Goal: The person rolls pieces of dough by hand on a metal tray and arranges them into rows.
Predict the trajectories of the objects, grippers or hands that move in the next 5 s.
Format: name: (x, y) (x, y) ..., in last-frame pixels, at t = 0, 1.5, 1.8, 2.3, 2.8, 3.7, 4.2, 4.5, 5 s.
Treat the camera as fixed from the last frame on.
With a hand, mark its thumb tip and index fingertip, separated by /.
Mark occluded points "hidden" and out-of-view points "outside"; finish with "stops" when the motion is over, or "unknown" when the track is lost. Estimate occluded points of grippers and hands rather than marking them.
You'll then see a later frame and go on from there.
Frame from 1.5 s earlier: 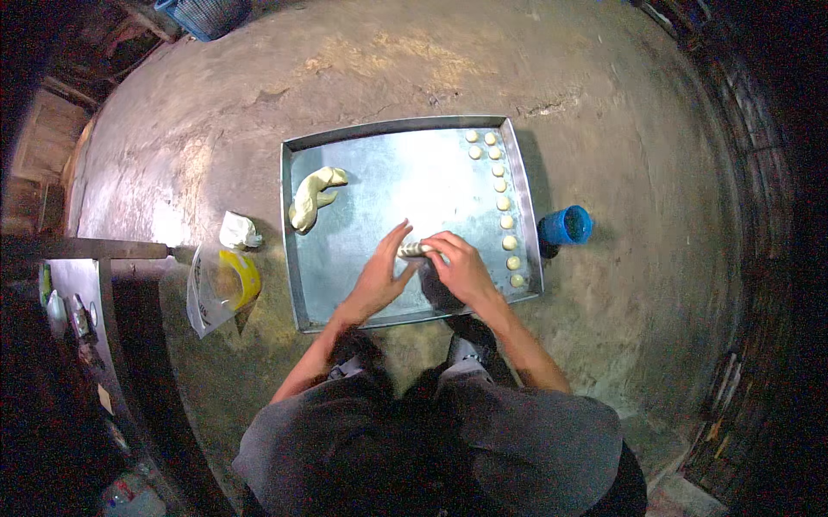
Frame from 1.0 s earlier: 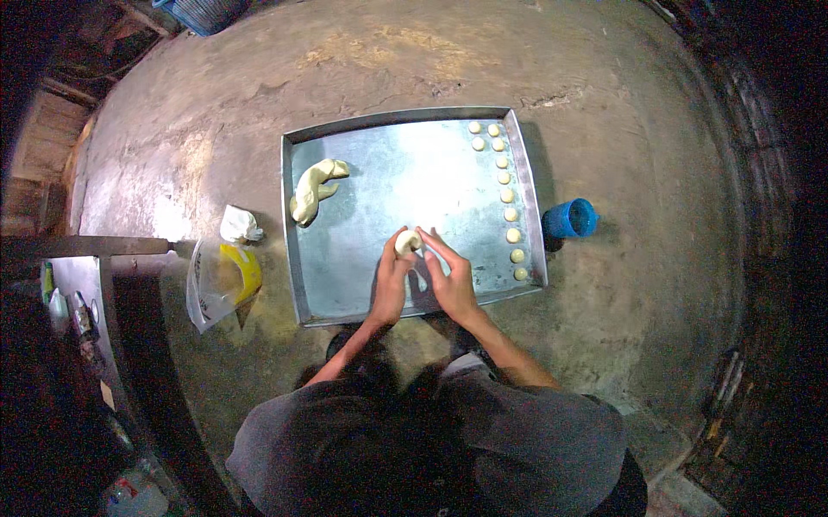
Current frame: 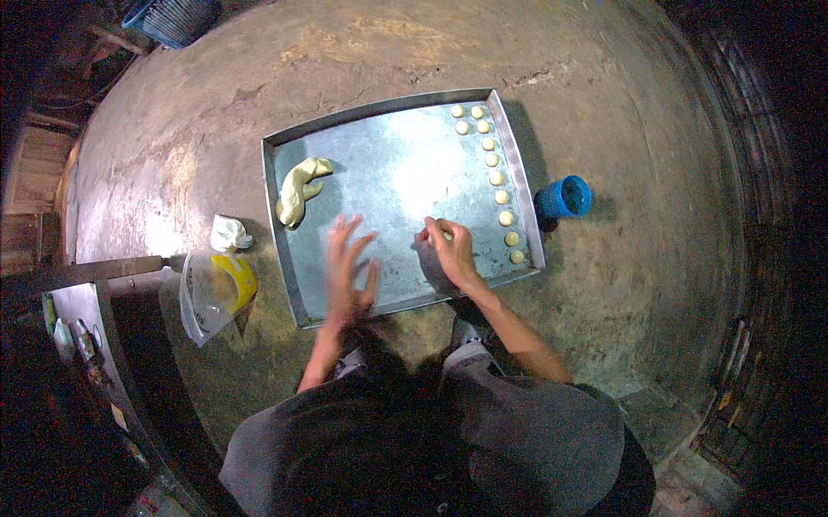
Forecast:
left hand: (373, 264)/(371, 233) (314, 273)/(280, 255) stops
right hand: (423, 228)/(423, 226) (409, 237)/(415, 202) (376, 249)/(378, 210) (385, 232)/(390, 199) (390, 204)/(395, 168) (386, 184)/(392, 144) (393, 252)/(384, 217) (393, 254)/(381, 218) (384, 217)/(386, 175)

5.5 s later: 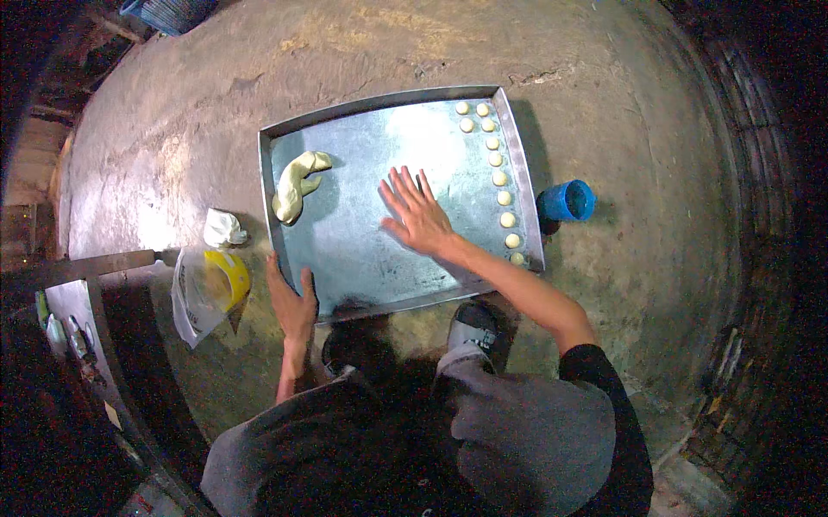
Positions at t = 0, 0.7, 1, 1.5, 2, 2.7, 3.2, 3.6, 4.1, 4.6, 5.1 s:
pale dough piece: hidden (434, 233) (434, 232) (435, 230) (393, 198) hidden hidden (438, 227) (427, 228) (415, 230) hidden
right hand: (381, 223)/(382, 182) (394, 277)/(388, 234) (371, 190)/(388, 146) (388, 278)/(385, 229) (371, 169)/(384, 132) (381, 234)/(386, 193) (377, 188)/(383, 154) (381, 254)/(379, 210) unknown

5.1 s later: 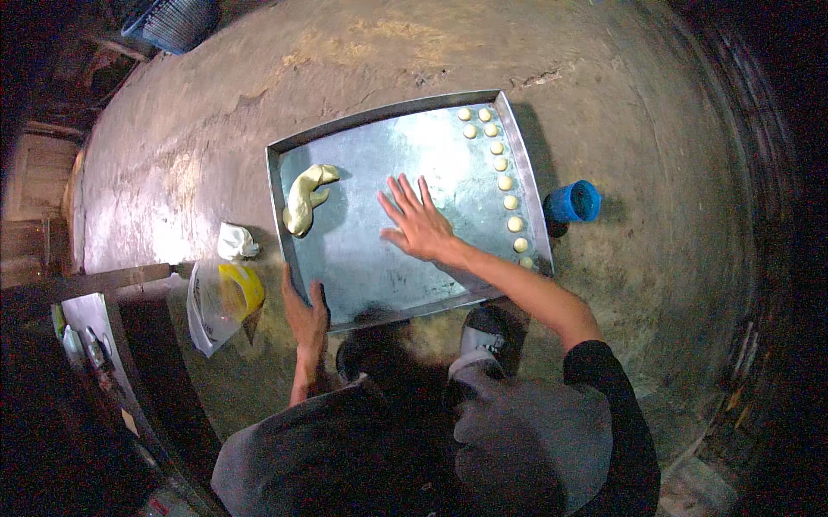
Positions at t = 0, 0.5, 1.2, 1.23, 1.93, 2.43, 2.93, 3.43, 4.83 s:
pale dough piece: hidden hidden (435, 234) (437, 237) (415, 223) (444, 256) (416, 223) (394, 245) (392, 258)
right hand: (381, 234)/(382, 192) (382, 226)/(381, 190) (365, 235)/(363, 198) (368, 244)/(364, 208) (366, 169)/(372, 134) (382, 287)/(372, 245) (378, 171)/(384, 135) (396, 276)/(387, 232) (383, 261)/(371, 224)

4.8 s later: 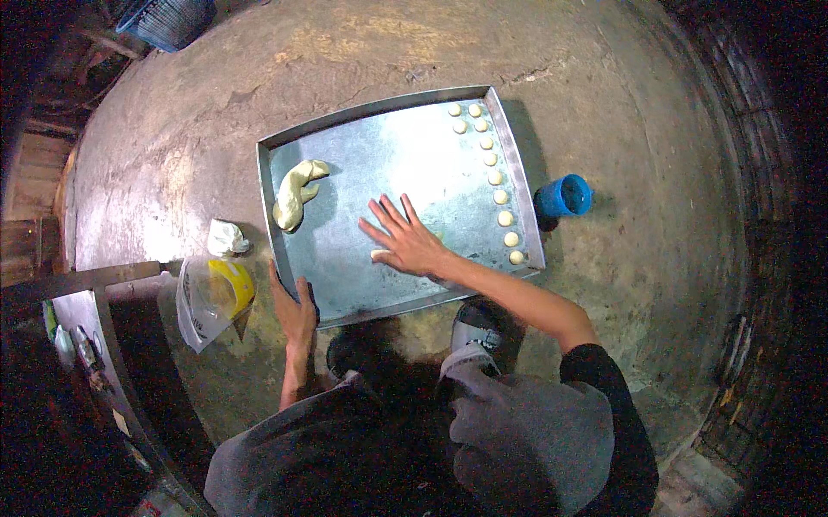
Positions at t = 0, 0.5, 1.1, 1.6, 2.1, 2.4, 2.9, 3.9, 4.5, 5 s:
pale dough piece: (382, 255) (391, 247) (403, 236) (416, 230) (383, 218) (415, 239) (421, 239) (412, 249) (394, 245) (389, 236)
right hand: (372, 257)/(360, 220) (381, 228)/(379, 191) (382, 184)/(390, 144) (339, 261)/(338, 215) (342, 176)/(346, 141) (346, 271)/(340, 229) (333, 234)/(337, 188) (335, 277)/(327, 236) (361, 183)/(370, 146) (366, 192)/(376, 151)

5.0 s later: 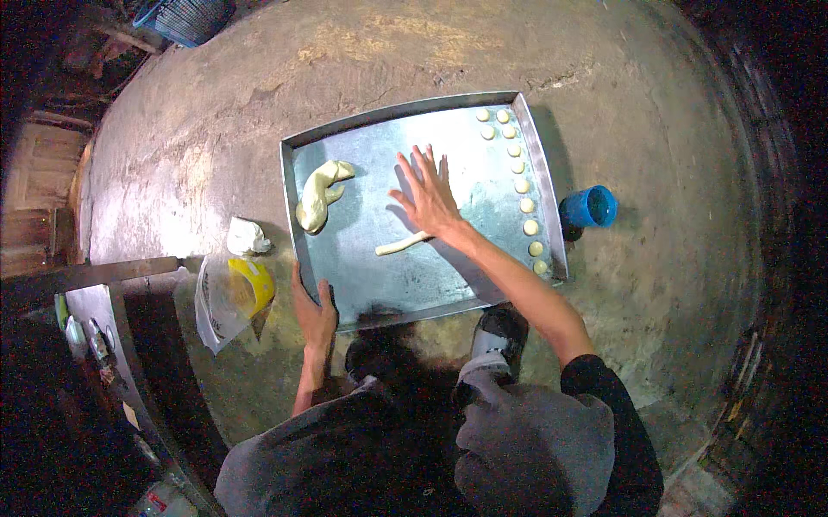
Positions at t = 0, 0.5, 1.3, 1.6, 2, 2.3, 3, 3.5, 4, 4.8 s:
pale dough piece: (411, 240) (416, 244) (424, 238) (422, 238) (421, 243) (417, 242) (420, 243) (448, 237) (435, 239) (426, 242)
right hand: (389, 195)/(401, 154) (422, 261)/(424, 215) (425, 177)/(434, 144) (418, 187)/(421, 153) (446, 237)/(450, 195) (430, 231)/(434, 193) (428, 206)/(429, 175) (389, 248)/(386, 212) (358, 256)/(359, 215) (382, 295)/(378, 259)

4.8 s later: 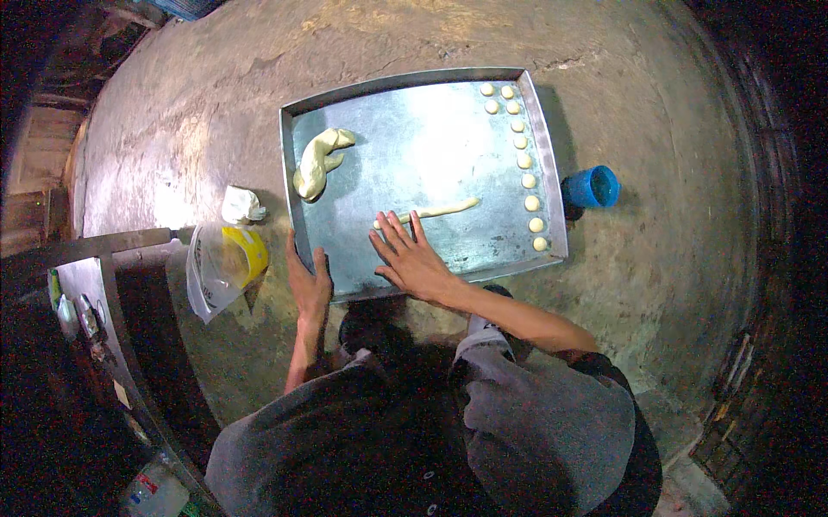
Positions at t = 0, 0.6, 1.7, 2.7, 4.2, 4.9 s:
pale dough piece: (427, 213) (436, 211) (405, 217) (433, 222) (384, 223) (341, 240)
left hand: (318, 249)/(290, 230) (405, 246)/(406, 211) (456, 221)/(456, 201) (429, 234)/(428, 220) (431, 242)/(431, 233) (349, 248)/(342, 235)
right hand: (380, 266)/(378, 229) (466, 233)/(468, 200) (470, 219)/(471, 204) (432, 228)/(437, 220) (464, 230)/(466, 222) (470, 211)/(461, 206)

